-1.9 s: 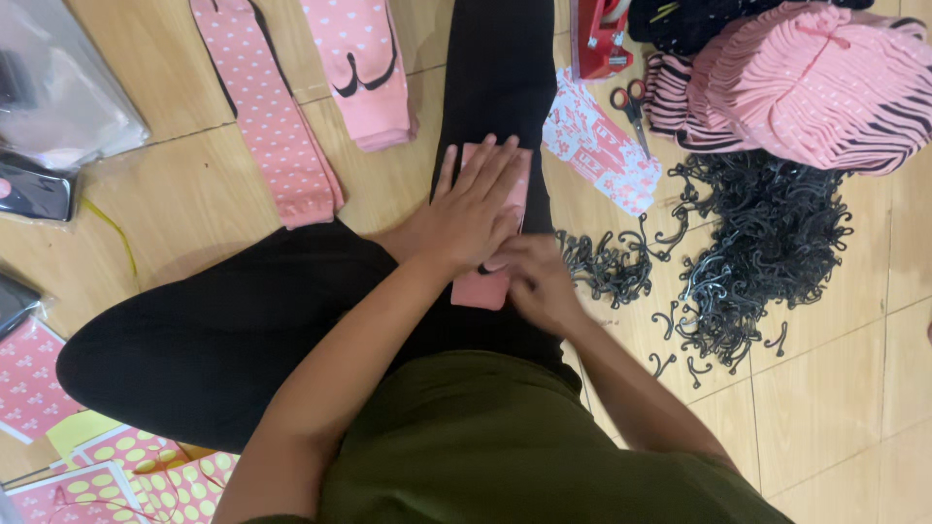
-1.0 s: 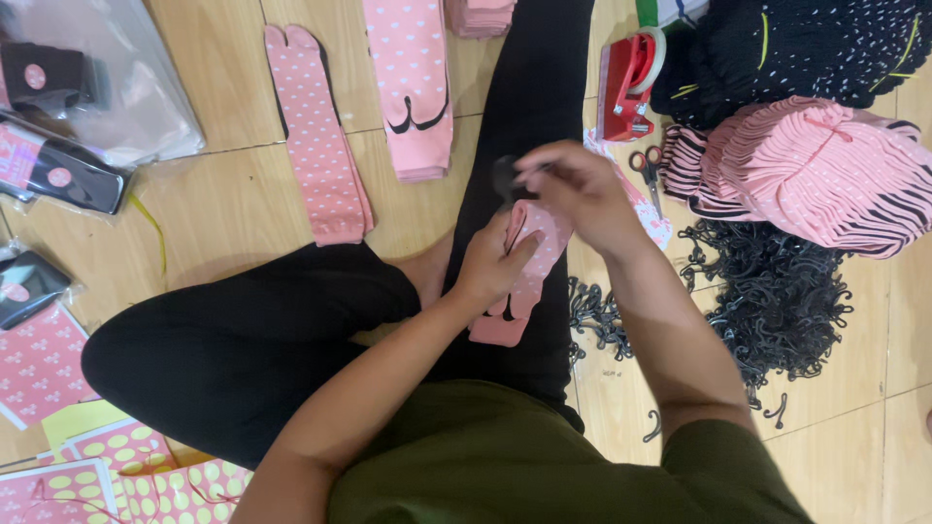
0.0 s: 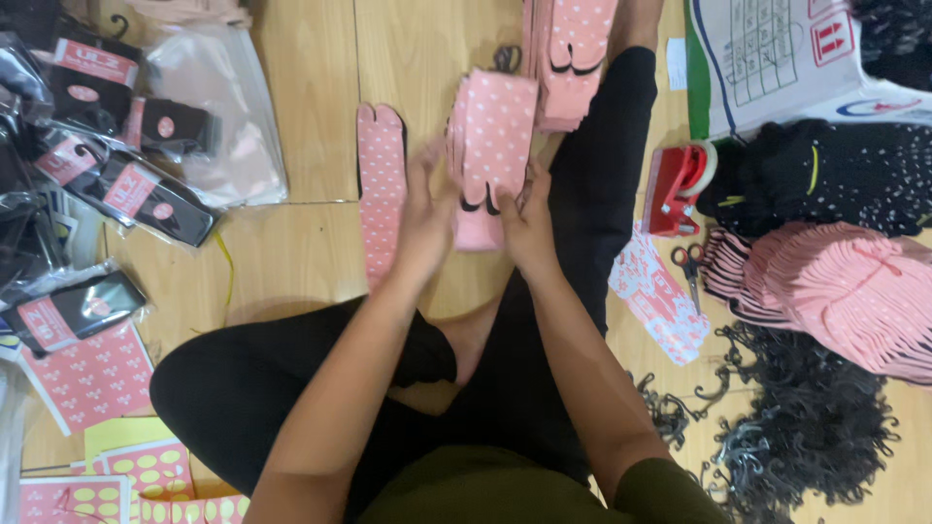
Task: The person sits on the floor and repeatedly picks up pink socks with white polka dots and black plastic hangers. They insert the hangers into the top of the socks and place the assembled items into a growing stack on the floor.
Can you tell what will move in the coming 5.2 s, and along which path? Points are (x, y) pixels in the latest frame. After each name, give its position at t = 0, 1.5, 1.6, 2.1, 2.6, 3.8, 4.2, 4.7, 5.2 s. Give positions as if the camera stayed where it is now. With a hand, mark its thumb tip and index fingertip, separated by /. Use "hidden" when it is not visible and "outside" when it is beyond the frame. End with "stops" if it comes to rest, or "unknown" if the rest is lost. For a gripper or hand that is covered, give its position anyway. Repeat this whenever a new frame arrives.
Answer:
pink polka-dot sock pair: (495, 143) (513, 193) stops
pink polka-dot sock pair: (382, 189) (563, 303) (559, 306) (571, 349) (565, 360) (567, 360) (579, 361) (569, 348) (527, 190)
black plastic hanger: (505, 61) hidden hidden hidden hidden hidden hidden hidden (530, 60)
black plastic hanger: hidden hidden hidden hidden hidden hidden (646, 290) (606, 289) (555, 89)
left hand: (458, 180)/(431, 141) (488, 382)/(491, 377) (495, 393)/(498, 383) (517, 393)/(519, 350) (583, 342)/(606, 301) (581, 326)/(574, 301) (598, 334)/(591, 307) (577, 316)/(577, 294) (518, 160)/(495, 110)
right hand: (498, 189)/(526, 153) (644, 208)/(647, 202) (626, 212)/(635, 207) (561, 391)/(562, 382) (608, 374)/(601, 357) (602, 295)/(618, 295) (668, 276)/(686, 264) (621, 281)/(611, 289) (536, 239)/(579, 187)

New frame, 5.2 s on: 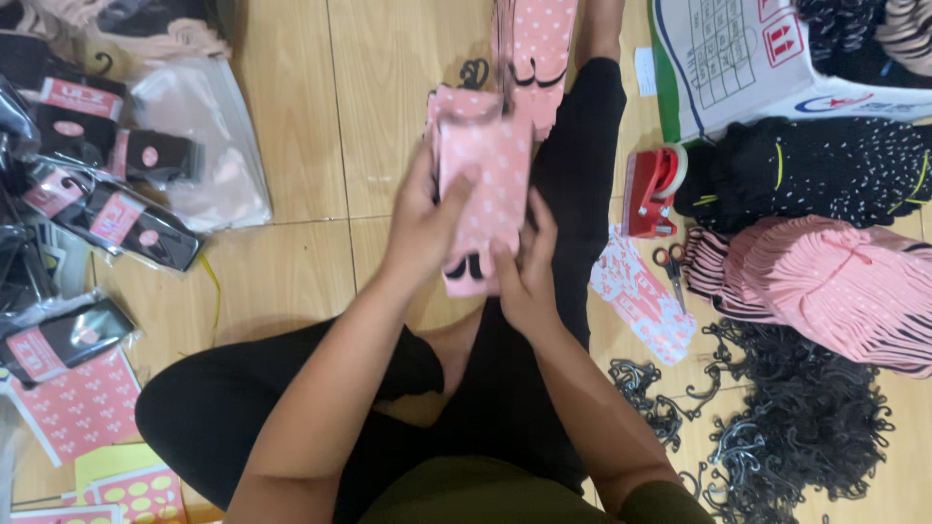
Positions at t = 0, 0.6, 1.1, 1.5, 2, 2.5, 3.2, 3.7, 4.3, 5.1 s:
pink polka-dot sock pair: (485, 196) (453, 178) (464, 47) (478, 19) outside (476, 56) (476, 56) (476, 56) hidden hidden
stack of pink socks on hangers: (444, 124) (453, 181) (467, 52) (481, 23) (491, 5) (475, 93) stops
stack of pink socks on hangers: (533, 58) (533, 58) (533, 58) (536, 25) (534, 40) stops
bundle of pink socks: (848, 291) (848, 291) (848, 291) (848, 291) (877, 298) (884, 377) (427, 361) (447, 374) (476, 361) (485, 358)
black plastic hanger: (502, 99) (460, 79) outside outside outside hidden hidden hidden hidden hidden
handful of black hangers: hidden hidden hidden hidden hidden hidden (799, 373) (695, 372) (667, 421) hidden
red tie string: hidden hidden hidden hidden hidden hidden (372, 258) (419, 270) (474, 239) (485, 248)
left hand: (470, 167)/(447, 121) (457, 186)/(423, 180) (468, 61)/(432, 61) (490, 31)/(445, 44) (495, 11)/(431, 19) (507, 245)/(519, 238) (360, 339)/(380, 309) (329, 298)/(402, 233) (473, 325)/(459, 244) (491, 317)/(451, 234)
right hand: (499, 244)/(538, 192) (483, 172)/(467, 169) (530, 153)/(545, 137) (562, 36)/(528, 62) (713, 202)/(793, 175) (874, 500)/outside (767, 379)/(830, 386) (667, 400)/(689, 384) (693, 430)/(700, 390) (612, 323)/(625, 303)

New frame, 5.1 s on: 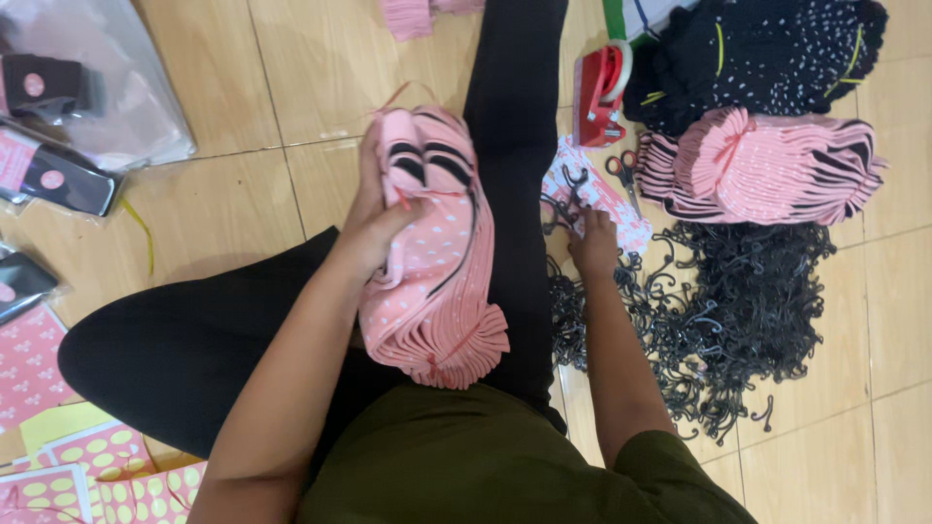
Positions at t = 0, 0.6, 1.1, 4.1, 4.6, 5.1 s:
bundle of pink socks: (430, 247) (424, 266) (419, 262) (380, 272) (264, 196) (356, 173)
red tie string: (415, 124) (443, 161) (441, 171) hidden hidden hidden
left hand: (428, 198)/(378, 115) (477, 194)/(413, 111) (475, 201)/(409, 115) (344, 216)/(288, 184) (339, 257)/(160, 147) (357, 329)/(315, 233)
right hand: (569, 231)/(581, 209) (462, 153)/(452, 137) (458, 163)/(450, 165) outside (290, 244)/(279, 79) (348, 88)/(350, 7)

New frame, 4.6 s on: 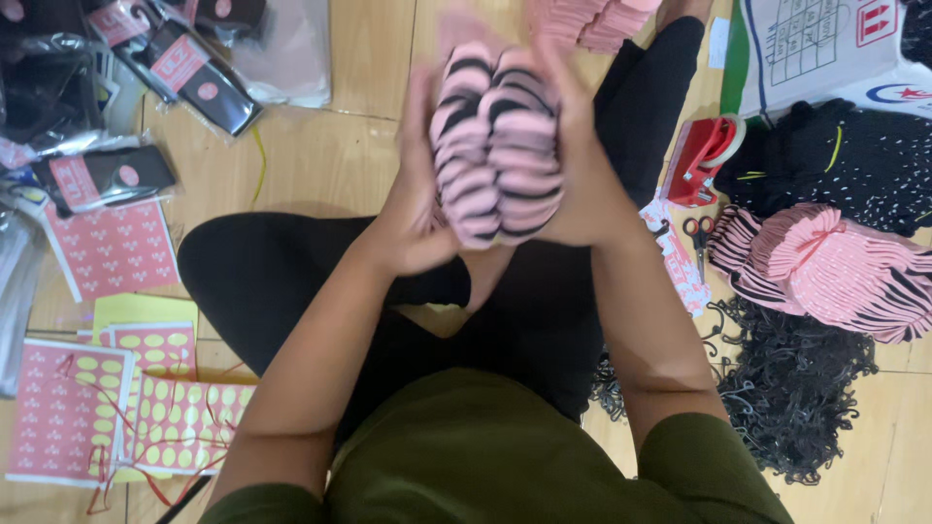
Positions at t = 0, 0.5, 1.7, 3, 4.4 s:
bundle of pink socks: (495, 146) (510, 159) (478, 191) stops
pink polka-dot sock pair: hidden hidden (607, 201) (565, 287) (563, 272)
black plastic hanger: hidden hidden hidden (629, 262) (609, 185)
left hand: (510, 222)/(422, 79) (460, 298)/(441, 201) (524, 284)/(523, 278) (593, 244)/(578, 221) (593, 213)/(587, 210)
right hand: (480, 196)/(560, 51) (540, 81)/(560, 13) (702, 127)/(688, 117) (635, 260)/(640, 259) (611, 180)/(624, 155)

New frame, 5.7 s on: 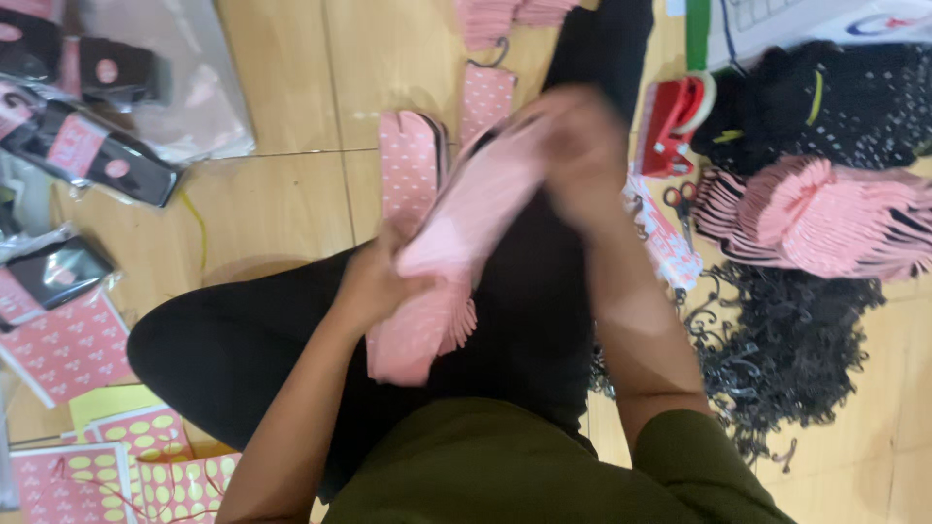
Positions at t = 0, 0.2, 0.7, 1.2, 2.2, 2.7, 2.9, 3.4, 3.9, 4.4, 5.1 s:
pink polka-dot sock pair: (463, 240) (589, 186) (585, 280) (597, 300) (557, 293) (508, 157) (495, 117) (498, 129) stops
pink polka-dot sock pair: hidden hidden hidden hidden hidden hidden hidden (410, 225) (406, 233) (562, 189) (562, 292)
black plastic hanger: hidden hidden hidden (611, 252) (593, 214) (501, 52) (506, 45) (502, 51) (502, 51) (502, 51) hidden
left hand: (441, 280)/(420, 239) (493, 303)/(499, 292) (538, 297)/(536, 270) (575, 258)/(575, 212) (564, 246)/(557, 228) (473, 148)/(443, 102) (401, 175)/(383, 145) (421, 274)/(418, 253) (410, 251)/(406, 235) (477, 307)/(482, 294) (569, 268)/(585, 228)
right hand: (583, 143)/(579, 122) (674, 69)/(671, 61) (590, 302)/(585, 293) (612, 260)/(606, 246) (589, 201)/(584, 208) (512, 197)/(533, 161) (496, 149)/(515, 125) (418, 126)/(410, 103) (420, 133)/(416, 121) (636, 66)/(655, 35) (550, 340)/(540, 326)

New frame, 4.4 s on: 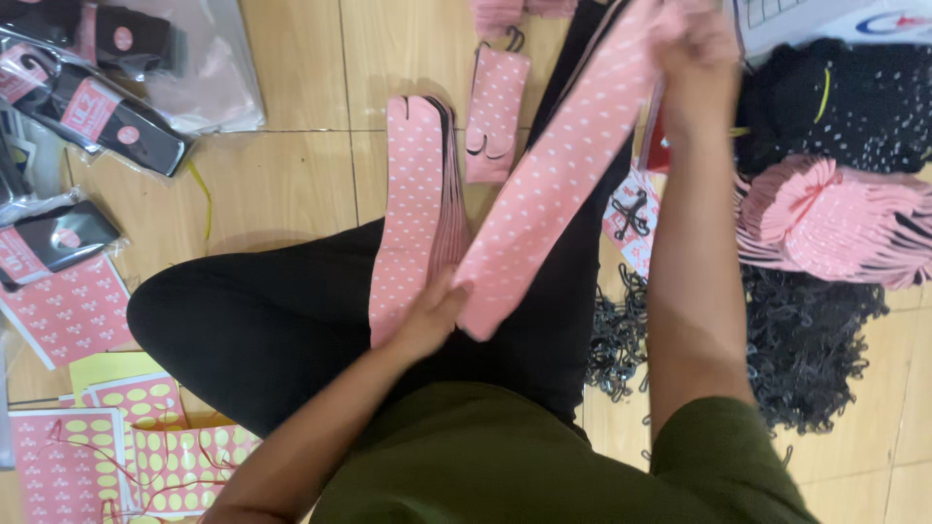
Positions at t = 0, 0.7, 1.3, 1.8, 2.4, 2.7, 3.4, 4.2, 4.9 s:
pink polka-dot sock pair: (561, 175) (558, 276) (531, 266) (526, 247) (494, 225) (485, 173) (501, 87) (498, 117) (498, 117)
pink polka-dot sock pair: hidden hidden hidden hidden hidden hidden (413, 212) (557, 177) (562, 276)
black plastic hanger: hidden hidden (638, 254) (507, 175) (511, 156) (486, 88) (511, 38) hidden hidden
left hand: (471, 289)/(478, 277) (564, 252)/(581, 212) (536, 231)/(523, 206) (532, 224)/(518, 195) (490, 199)/(479, 164) (471, 150)/(471, 128) (415, 264)/(423, 245) (463, 285)/(467, 275) (569, 264)/(588, 220)
right hand: (637, 55)/(657, 24) (543, 325)/(534, 310) (639, 252)/(631, 256) (533, 170)/(519, 170) (550, 139)/(513, 152) (493, 202)/(515, 156) (474, 116)/(481, 84) unknown

